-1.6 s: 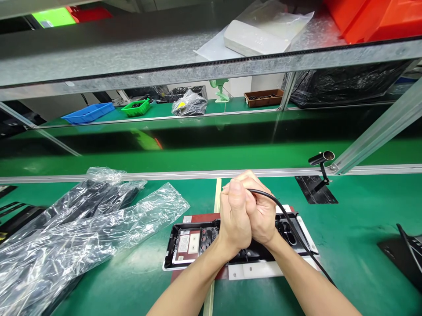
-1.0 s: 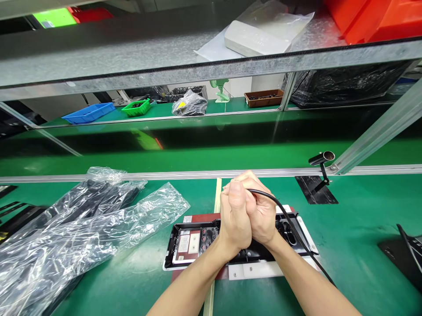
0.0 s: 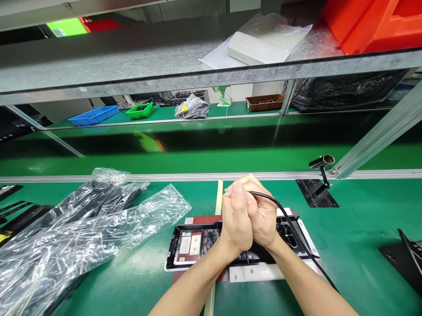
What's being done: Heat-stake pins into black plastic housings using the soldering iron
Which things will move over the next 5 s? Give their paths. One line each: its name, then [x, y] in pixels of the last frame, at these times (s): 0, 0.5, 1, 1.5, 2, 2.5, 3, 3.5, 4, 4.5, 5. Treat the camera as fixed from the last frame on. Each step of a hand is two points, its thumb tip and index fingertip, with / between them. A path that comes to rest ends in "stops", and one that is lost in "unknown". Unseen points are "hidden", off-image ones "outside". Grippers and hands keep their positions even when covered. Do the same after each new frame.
yellow-handled soldering iron: [247, 203] [245, 204] [243, 208] [241, 210] [241, 215] [238, 216] [238, 217] stops
left hand: [235, 183]/[252, 211] [235, 191]/[260, 210] [226, 223]/[222, 232] [231, 241]/[230, 241] stops
right hand: [240, 193]/[227, 199] [239, 191]/[225, 195] [251, 184]/[244, 199] [249, 184]/[248, 195] [245, 182]/[253, 205] [243, 184]/[250, 207] [243, 185]/[250, 209] [243, 187]/[250, 210] [241, 188]/[249, 211] stops

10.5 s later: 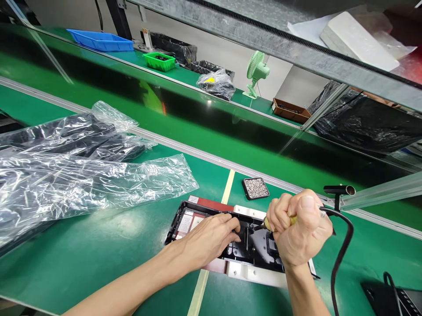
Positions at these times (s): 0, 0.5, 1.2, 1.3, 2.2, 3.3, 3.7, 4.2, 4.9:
yellow-handled soldering iron: [283, 221] [283, 220] [286, 221] [287, 222] [313, 225] [364, 239] [376, 251] [359, 251] [348, 255]
right hand: [303, 191]/[297, 217] [301, 190]/[296, 217] [304, 192]/[297, 218] [304, 191]/[298, 218] [339, 197]/[329, 222] [417, 226]/[398, 248] outside/[402, 254] [396, 232]/[376, 254] [386, 242]/[368, 265]

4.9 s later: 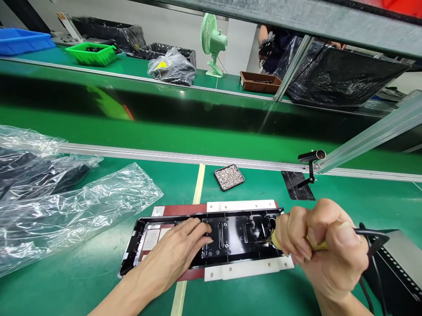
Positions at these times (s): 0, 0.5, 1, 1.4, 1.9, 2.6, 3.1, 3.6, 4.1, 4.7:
yellow-handled soldering iron: [300, 241] [288, 246] [287, 249] [285, 250] [282, 250] [280, 247] [278, 245] [274, 246] [271, 245] [268, 243]
left hand: [208, 237]/[210, 237] [208, 237]/[211, 236] [213, 252]/[220, 251] [214, 255]/[222, 247] [215, 255]/[223, 246] [214, 254]/[221, 247] [215, 253]/[223, 246] [214, 253]/[221, 245] [213, 254]/[220, 246] [212, 255]/[219, 248]
right hand: [335, 219]/[321, 247] [313, 225]/[305, 252] [307, 225]/[302, 254] [306, 225]/[299, 254] [299, 218]/[295, 252] [293, 216]/[289, 250] [292, 212]/[287, 245] [284, 215]/[280, 245] [280, 217]/[277, 247] [273, 218]/[274, 246]

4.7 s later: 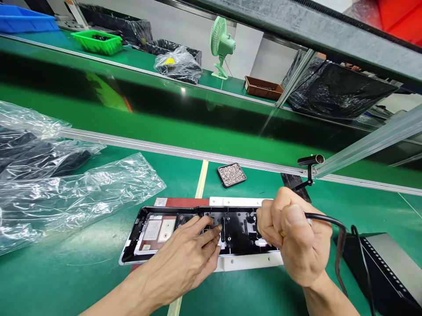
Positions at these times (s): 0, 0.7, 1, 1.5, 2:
yellow-handled soldering iron: [280, 229] [276, 227] [283, 232] [302, 233] [325, 226]
right hand: [285, 206]/[283, 233] [279, 204]/[281, 232] [292, 207]/[289, 235] [327, 210]/[317, 238] [376, 203]/[363, 234]

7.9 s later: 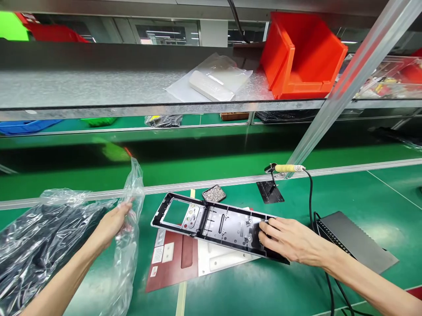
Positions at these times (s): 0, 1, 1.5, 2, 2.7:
long black plastic housing: [221, 226] [232, 207] [232, 211] [220, 228] [217, 234]
empty clear plastic bag: [129, 233] [188, 180] [210, 160] stops
right hand: [269, 237]/[262, 235] [280, 223]/[265, 222] [282, 231]/[267, 227] [275, 240]/[262, 236] [271, 240]/[259, 239]

